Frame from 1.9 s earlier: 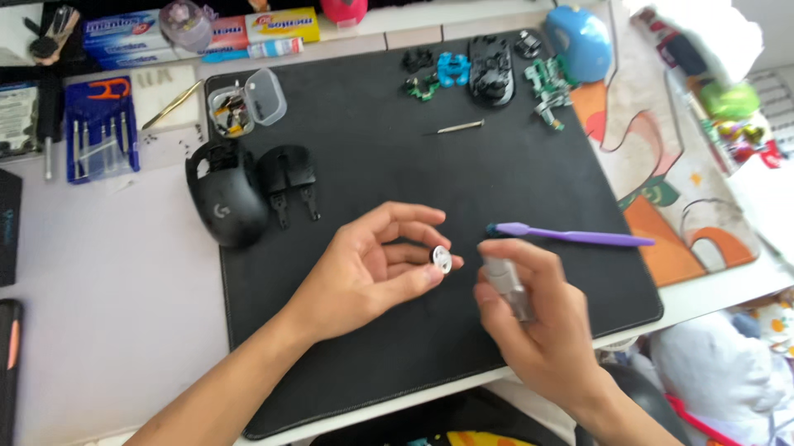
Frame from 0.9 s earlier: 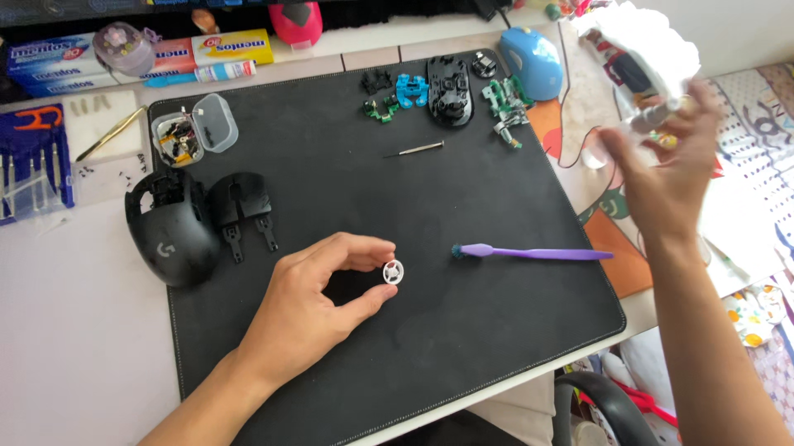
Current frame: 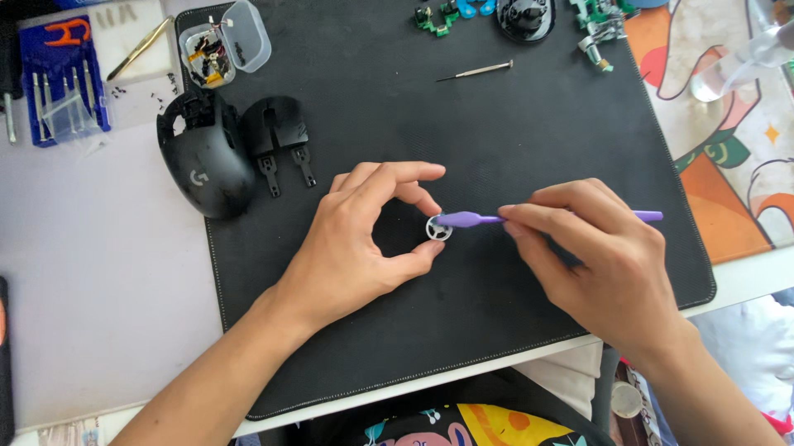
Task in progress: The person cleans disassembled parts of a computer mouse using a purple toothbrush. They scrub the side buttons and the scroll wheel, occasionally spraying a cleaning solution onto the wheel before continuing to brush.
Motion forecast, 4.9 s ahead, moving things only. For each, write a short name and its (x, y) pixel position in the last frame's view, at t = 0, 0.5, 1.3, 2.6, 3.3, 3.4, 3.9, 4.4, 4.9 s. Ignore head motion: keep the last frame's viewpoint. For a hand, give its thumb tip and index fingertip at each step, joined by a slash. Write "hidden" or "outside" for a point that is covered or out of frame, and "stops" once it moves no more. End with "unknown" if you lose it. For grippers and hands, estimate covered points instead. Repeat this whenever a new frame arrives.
purple toothbrush: (548, 218) (549, 190) (523, 182) (540, 195) (527, 189) (531, 202) (532, 204) (531, 195) (523, 195)
left hand: (435, 245)/(441, 176) (436, 238)/(431, 168) (435, 234)/(425, 168) (432, 241)/(421, 179) stops
right hand: (512, 218)/(504, 214) (513, 204)/(510, 204) (490, 195)/(492, 202) (511, 206)/(511, 211) (497, 195)/(496, 203) (497, 214)/(498, 217) (502, 213)/(500, 219) (500, 203)/(497, 209) (488, 207)/(486, 207)

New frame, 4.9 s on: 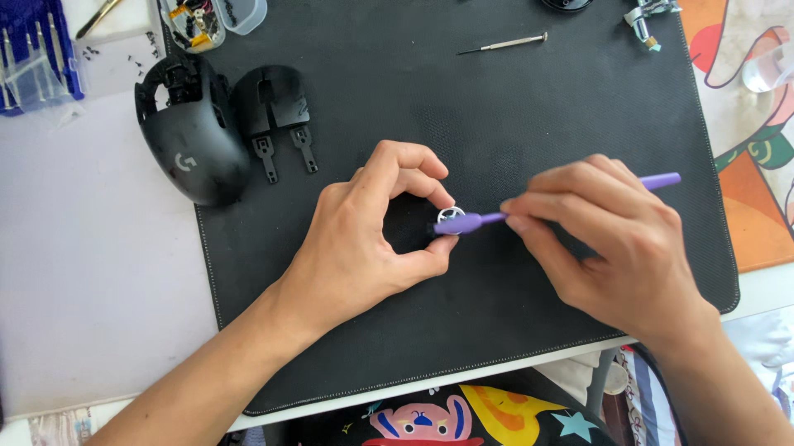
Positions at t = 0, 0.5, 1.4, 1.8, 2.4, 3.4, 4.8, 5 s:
purple toothbrush: (556, 203) (557, 209) (639, 202) (613, 226) (574, 217) (559, 222) (583, 228) (629, 225)
left hand: (448, 240)/(436, 179) (450, 244)/(434, 178) (445, 238)/(454, 205) (447, 238)/(449, 210) (445, 239)/(446, 212) (448, 243)/(448, 209) (459, 239)/(453, 211) (472, 239)/(474, 211)
right hand: (510, 209)/(508, 209) (509, 219)/(509, 216) (603, 198)/(601, 201) (566, 226)/(569, 228) (533, 210)/(531, 221) (522, 211)/(517, 220) (543, 214)/(541, 220) (595, 214)/(595, 211)

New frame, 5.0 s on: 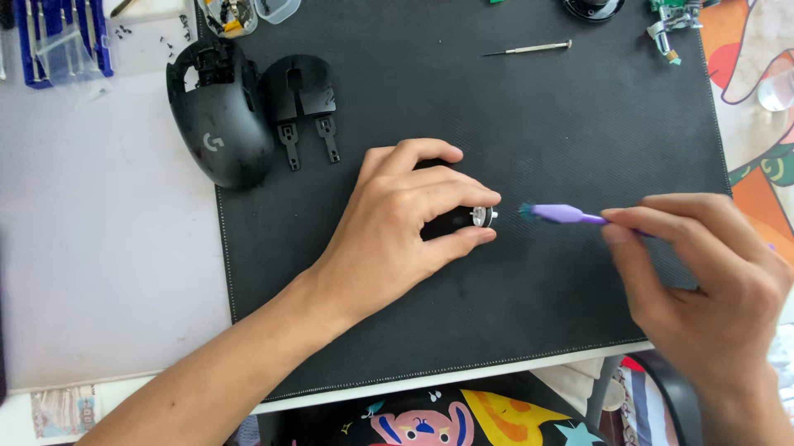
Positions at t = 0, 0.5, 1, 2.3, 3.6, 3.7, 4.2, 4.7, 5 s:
purple toothbrush: (645, 229) (605, 210) (605, 198) (615, 190) (625, 208) (599, 215) (601, 201) (611, 195) (615, 199)
left hand: (490, 234)/(494, 207) (497, 233)/(499, 198) (496, 233)/(499, 196) (503, 235)/(502, 206) (501, 236)/(496, 216) (496, 234)/(502, 215) (502, 236)/(502, 218) (494, 222)/(510, 208) (486, 216)/(505, 198)
right hand: (612, 217)/(612, 214) (568, 202)/(559, 209) (563, 195)/(554, 201) (571, 186)/(561, 194) (586, 200)/(570, 210) (560, 211)/(547, 221) (569, 197)/(559, 204) (581, 192)/(560, 196) (590, 190)/(569, 202)

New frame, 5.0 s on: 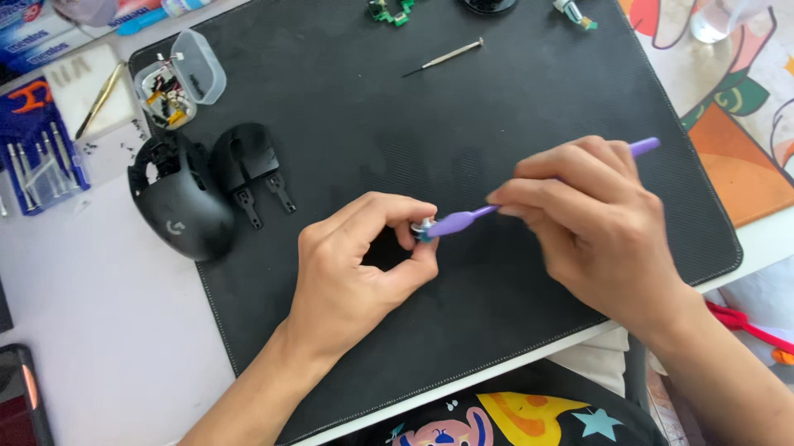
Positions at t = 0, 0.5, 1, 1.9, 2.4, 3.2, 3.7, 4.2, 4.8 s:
white scroll wheel with black rim: (423, 230) (419, 238) (415, 237) (407, 235) (402, 234) (395, 233) (404, 238) (405, 233) (407, 231)
purple toothbrush: (540, 188) (521, 203) (520, 202) (524, 190) (488, 204) (506, 185) (539, 172) (539, 174) (500, 195)
left hand: (427, 233)/(433, 214) (424, 236)/(427, 234) (424, 237)/(433, 227) (412, 245)/(415, 216) (414, 242)/(394, 211) (417, 237)/(372, 186) (424, 248)/(386, 185) (423, 233)/(397, 184) (428, 229)/(402, 177)
right hand: (516, 185)/(499, 201) (488, 208)/(471, 212) (487, 204)/(474, 212) (490, 189)/(484, 201) (456, 206)/(446, 216) (476, 183)/(470, 196) (500, 176)/(491, 186) (501, 172)/(495, 189) (467, 197)/(453, 216)

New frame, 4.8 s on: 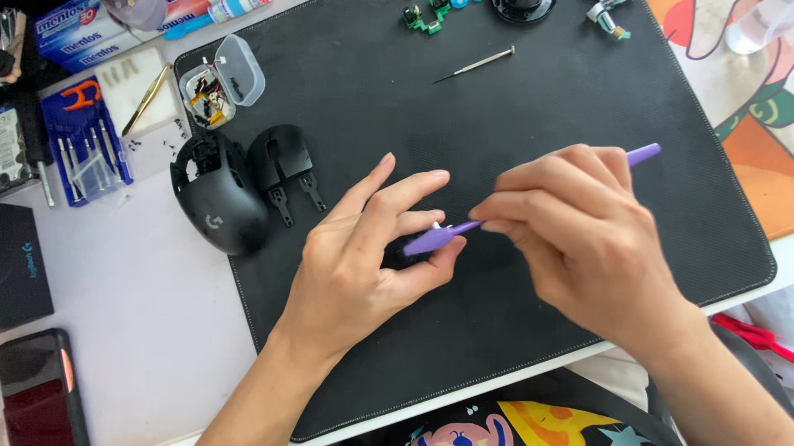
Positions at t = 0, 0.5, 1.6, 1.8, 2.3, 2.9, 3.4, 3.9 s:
white scroll wheel with black rim: (439, 233) (437, 237) (446, 238) (449, 237) (454, 246) (438, 245) (441, 242) (450, 248)
purple toothbrush: (532, 201) (562, 193) (560, 185) (556, 186) (589, 179) (625, 170) (595, 179) (585, 175)
left hand: (458, 232)/(437, 180) (456, 233)/(435, 183) (467, 235)/(454, 177) (464, 232)/(457, 181) (473, 242)/(458, 186) (455, 244)/(443, 185) (452, 255)/(437, 187) (448, 262)/(444, 195)
right hand: (499, 201)/(484, 220) (527, 194)/(510, 204) (520, 194)/(503, 207) (519, 197)/(499, 205) (549, 190)/(531, 197) (594, 175)/(582, 185) (561, 191)/(559, 189) (563, 188)/(568, 186)

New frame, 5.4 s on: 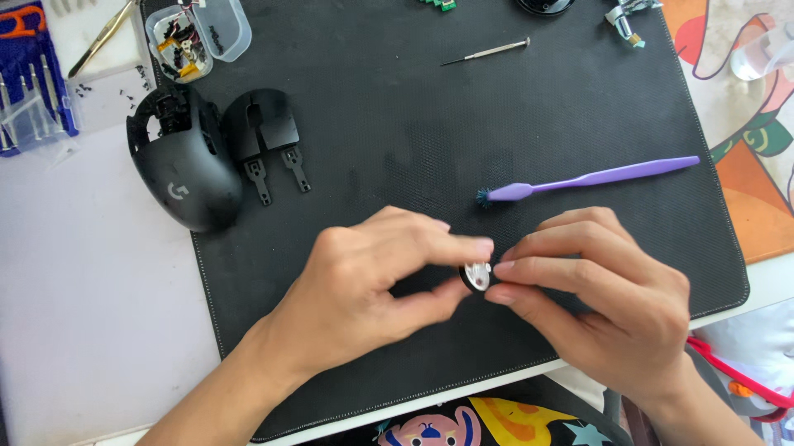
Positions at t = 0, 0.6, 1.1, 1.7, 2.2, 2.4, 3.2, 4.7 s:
white scroll wheel with black rim: (476, 275) (464, 259) (457, 244) (462, 246) (471, 257) (479, 266) (476, 261) (472, 246)
purple toothbrush: (588, 180) (588, 180) (573, 231) (581, 247) (626, 222) (649, 214) (607, 230) (603, 230)
left hand: (468, 278)/(486, 255) (477, 290)/(472, 244) (468, 281)/(462, 210) (466, 274)/(460, 204) (472, 284)/(478, 212) (476, 287)/(488, 211) (470, 289)/(486, 216) (472, 275)/(474, 201)
right hand: (488, 289)/(504, 270) (544, 195)/(554, 175) (558, 233)/(548, 236) (550, 242)/(538, 250) (590, 224)/(565, 234) (603, 218)/(583, 224) (562, 244)/(551, 251) (555, 228)/(555, 233)

